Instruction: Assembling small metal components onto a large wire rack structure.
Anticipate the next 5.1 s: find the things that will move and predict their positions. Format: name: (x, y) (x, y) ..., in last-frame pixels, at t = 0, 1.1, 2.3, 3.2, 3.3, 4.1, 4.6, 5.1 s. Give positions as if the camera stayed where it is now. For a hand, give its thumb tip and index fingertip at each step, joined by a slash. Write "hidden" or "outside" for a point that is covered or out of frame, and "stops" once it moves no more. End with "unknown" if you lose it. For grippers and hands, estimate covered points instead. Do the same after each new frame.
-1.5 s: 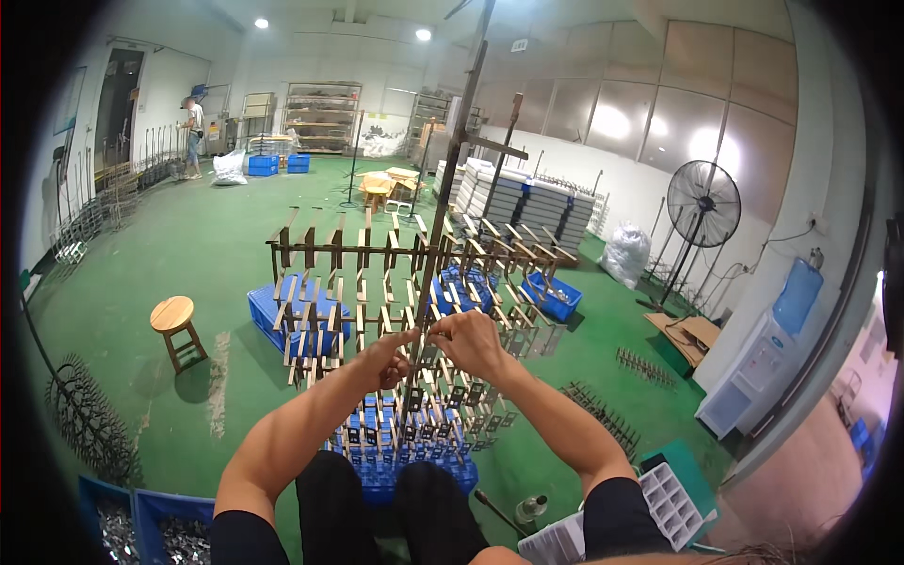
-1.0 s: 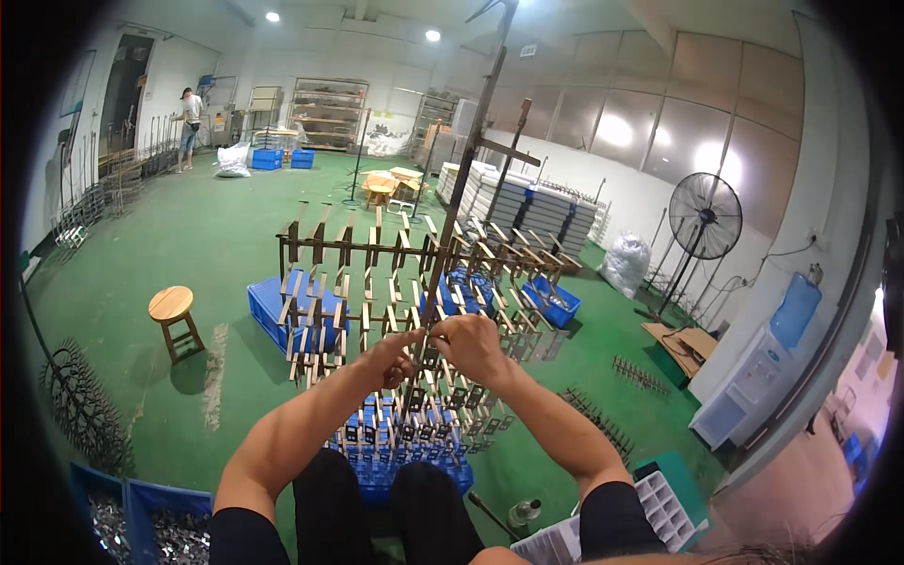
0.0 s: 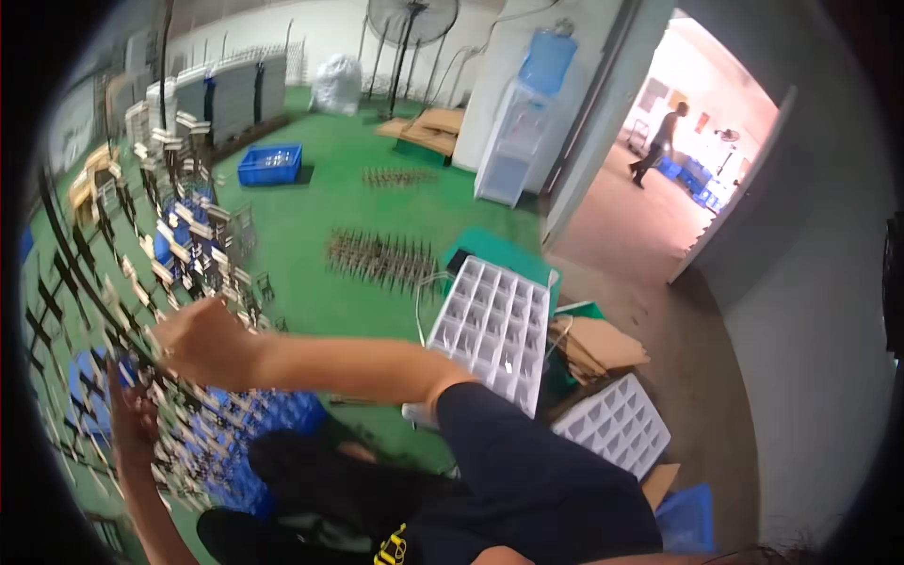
small metal plate: hidden (529, 361) (156, 375) (152, 375) (150, 373) (141, 366) stops
left hand: (118, 381)/(125, 370) (214, 437)/(218, 433) (108, 368)/(151, 405) (110, 366)/(149, 401) stops
right hand: (179, 365)/(180, 350) (526, 378)/(535, 374) (154, 374)/(158, 356) (146, 364)/(144, 350) (140, 361)/(138, 347) (125, 352)/(126, 347) stops

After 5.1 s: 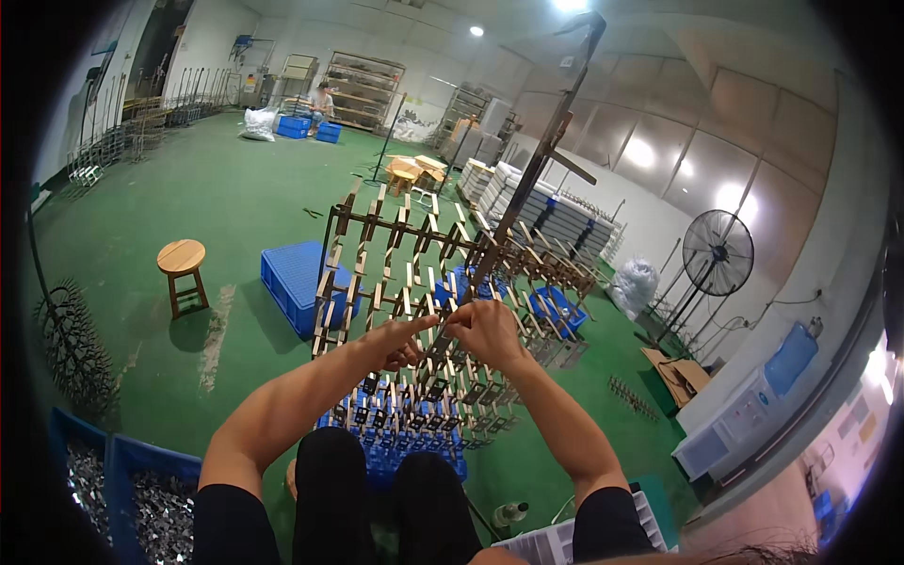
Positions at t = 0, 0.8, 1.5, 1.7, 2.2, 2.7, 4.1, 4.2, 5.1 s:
small metal plate: hidden hidden hidden hidden hidden hidden (627, 505) (593, 466) (391, 345)
left hand: (434, 316)/(420, 357) (434, 316)/(420, 357) (435, 317)/(421, 357) (436, 316)/(423, 356) (434, 316)/(422, 355) (421, 321)/(412, 357) (398, 399)/(397, 405) (392, 384)/(393, 391) (373, 306)/(359, 348)
right hand: (451, 326)/(452, 322) (450, 326)/(453, 323) (452, 326)/(454, 322) (452, 326)/(454, 322) (449, 325)/(453, 324) (472, 350)/(478, 350) (624, 512)/(628, 509) (595, 472)/(599, 466) (407, 340)/(408, 334)

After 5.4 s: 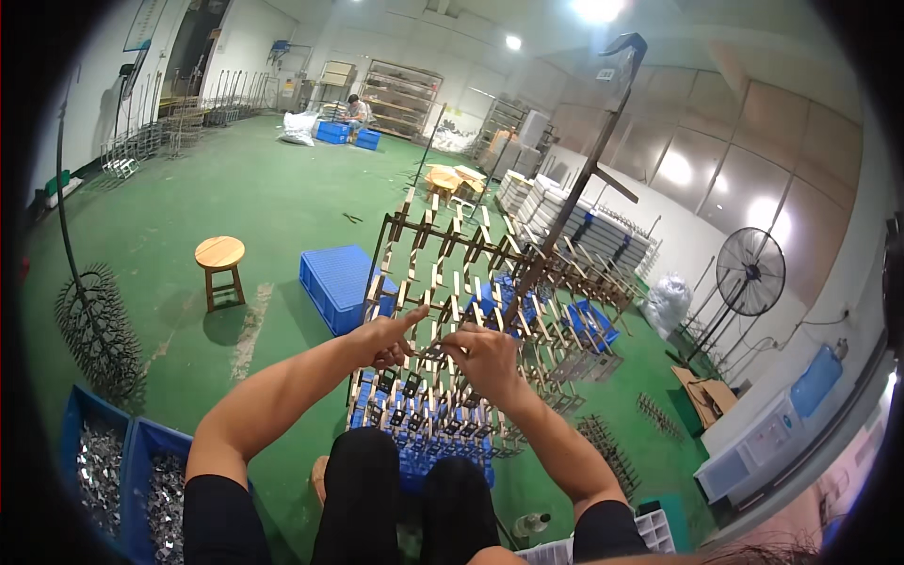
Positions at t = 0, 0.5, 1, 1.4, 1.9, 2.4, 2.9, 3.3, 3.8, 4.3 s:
small metal plate: hidden hidden hidden hidden hidden hidden outside (649, 546) (478, 395) (394, 345)
left hand: (423, 307)/(408, 355) (422, 309)/(411, 354) (423, 311)/(411, 351) (426, 310)/(416, 351) (420, 312)/(409, 352) (398, 397)/(400, 403) (424, 415)/(421, 422) (431, 420)/(431, 426) (376, 349)/(377, 357) (364, 295)/(360, 343)
right hand: (446, 346)/(447, 344) (447, 343)/(448, 339) (446, 333)/(452, 332) (447, 326)/(451, 326) (441, 329)/(445, 324) (628, 505)/(630, 503) outside (644, 548)/(650, 547) (484, 398)/(491, 388) (408, 341)/(411, 331)

